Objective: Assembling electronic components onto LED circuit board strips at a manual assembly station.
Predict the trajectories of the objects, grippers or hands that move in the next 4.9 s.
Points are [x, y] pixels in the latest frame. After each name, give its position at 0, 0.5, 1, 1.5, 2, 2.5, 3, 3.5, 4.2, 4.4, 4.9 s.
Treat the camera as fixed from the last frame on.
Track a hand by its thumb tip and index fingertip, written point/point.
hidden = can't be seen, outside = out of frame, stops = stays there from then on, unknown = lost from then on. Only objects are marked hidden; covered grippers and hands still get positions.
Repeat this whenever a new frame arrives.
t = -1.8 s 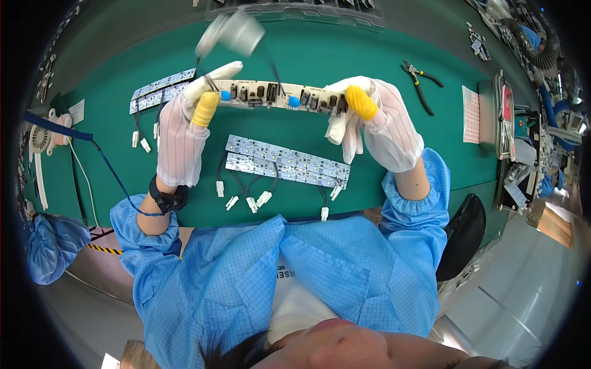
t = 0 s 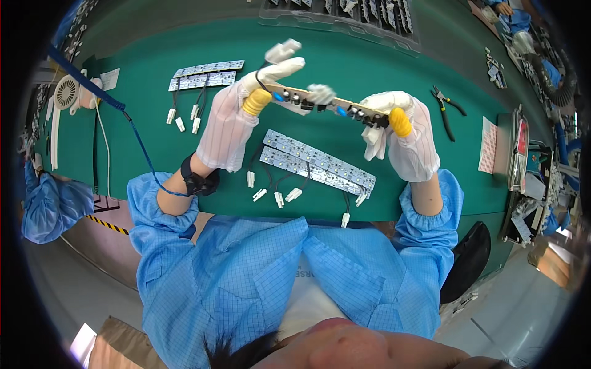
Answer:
short LED circuit board with wire: [297, 98] [303, 97] [297, 115] [201, 58] [195, 63] stops
short LED circuit board with wire: [360, 113] [359, 109] [336, 124] [353, 114] [307, 134] [277, 81] [266, 91] [271, 89] [275, 88] [276, 88] [278, 82]
bunch of small LED circuit boards: [495, 70] [495, 70] [495, 70] [495, 70] [495, 70] [495, 70] [477, 49] [468, 50] [468, 42] [440, 52] [350, 82]
left hand: [263, 97]/[279, 77] [265, 83]/[292, 85] [298, 111]/[305, 83] [191, 54]/[199, 51] [301, 143]/[300, 99] [269, 78]/[276, 64] [268, 89]/[266, 74] [269, 87]/[275, 73] [273, 86]/[281, 72] [271, 85]/[280, 71] [267, 87]/[282, 70]
right hand: [394, 111]/[365, 104] [405, 112]/[366, 104] [350, 119]/[338, 105] [360, 109]/[353, 99] [322, 148]/[337, 90] [470, 80]/[505, 84] [464, 52]/[475, 41] [460, 50]/[465, 40] [461, 38]/[456, 28] [425, 60]/[413, 43] [391, 78]/[375, 37]

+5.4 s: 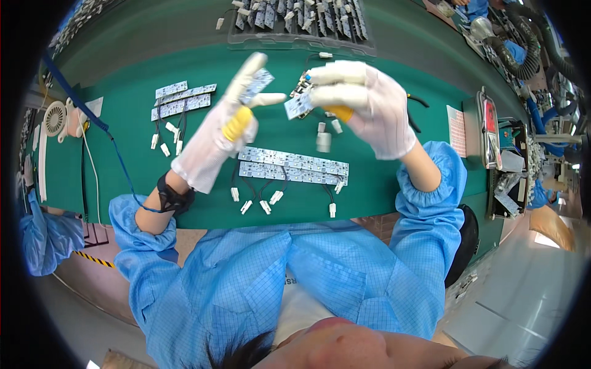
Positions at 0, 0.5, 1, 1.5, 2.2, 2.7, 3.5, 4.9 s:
short LED circuit board with wire: [255, 86] [230, 65] [202, 82] [212, 67] [231, 71] [242, 73] [239, 78] [280, 107]
small LED board, red-sticker marked: [301, 104] [287, 119] [280, 116] [270, 127] [275, 134] [280, 138] [285, 124] [285, 124]
left hand: [253, 102]/[259, 62] [285, 143]/[270, 107] [274, 130]/[271, 102] [271, 136]/[257, 107] [274, 145]/[262, 114] [278, 148]/[269, 121] [259, 134]/[265, 85] [242, 119]/[286, 136]
right hand: [327, 106]/[314, 97] [300, 141]/[300, 90] [317, 124]/[361, 45] [310, 121]/[283, 89] [322, 133]/[296, 108] [324, 136]/[296, 96] [324, 114]/[356, 37] [316, 132]/[363, 56]

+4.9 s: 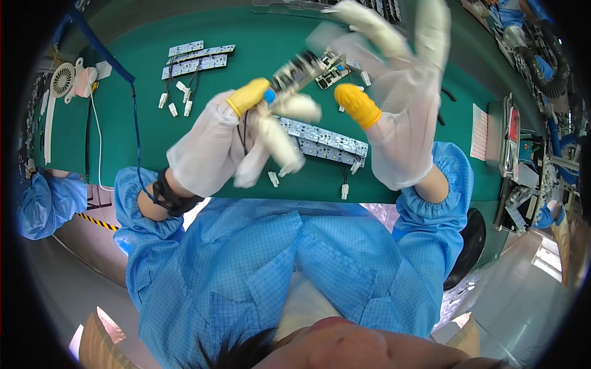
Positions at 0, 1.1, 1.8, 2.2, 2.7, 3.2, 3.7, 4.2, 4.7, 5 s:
short LED circuit board with wire: [294, 76] [308, 72] [473, 252] [481, 266] hidden hidden hidden hidden hidden hidden
small LED board, red-sticker marked: hidden hidden hidden hidden hidden [387, 40] [294, 85] [286, 84] [299, 77] [288, 65]
left hand: [248, 86]/[298, 109] [288, 116]/[292, 99] [278, 37]/outside [285, 21]/outside [272, 47]/[286, 22] [257, 68]/[277, 36] [289, 77]/[301, 56] [271, 83]/[279, 58] [278, 81]/[283, 47] [269, 70]/[268, 39]
right hand: [333, 109]/[396, 31] [351, 76]/[321, 34] [535, 232]/[532, 226] [481, 261]/[481, 259] [529, 190]/[534, 167] [394, 57]/[393, 32] [367, 92]/[386, 18] [527, 188]/[540, 171] [523, 234]/[537, 231] [518, 193]/[535, 184]

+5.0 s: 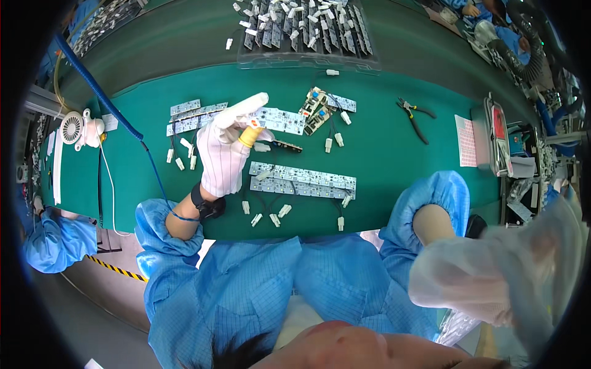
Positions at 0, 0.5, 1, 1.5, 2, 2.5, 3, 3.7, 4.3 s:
small LED board, red-sticker marked: [277, 121] [281, 119] [281, 121] [291, 115] [288, 123] [295, 135] [275, 105] [244, 97] [251, 96]
left hand: [262, 127]/[257, 99] [266, 124]/[262, 94] [267, 129]/[266, 101] [274, 121]/[272, 95] [269, 130]/[267, 105] [279, 150]/[285, 136] [260, 142]/[259, 122] [234, 130]/[235, 110] [236, 123]/[241, 109]
right hand: [507, 186]/[521, 173] [522, 223]/[535, 216] [491, 171]/[498, 151] [521, 250]/[526, 249] [332, 131]/[328, 89] [307, 110]/[296, 112] [277, 136]/[293, 70] [361, 98]/[377, 54] [455, 119]/[462, 107]

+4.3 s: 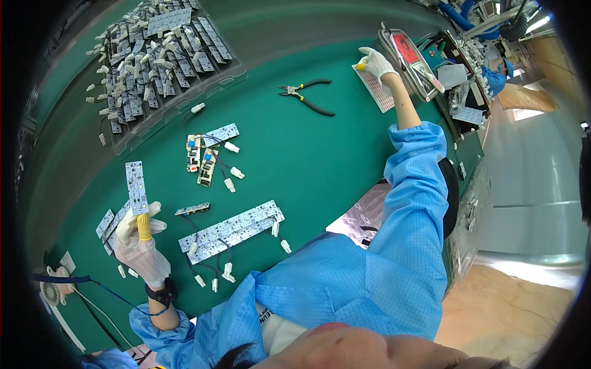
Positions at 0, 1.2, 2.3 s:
small LED board, red-sticker marked: [137, 188] [189, 193] [186, 204]
left hand: [139, 222]/[137, 204] [181, 217]/[159, 192] [187, 225]/[162, 197]
right hand: [359, 65]/[361, 49] [193, 199]/[183, 176] [200, 208]/[187, 177]

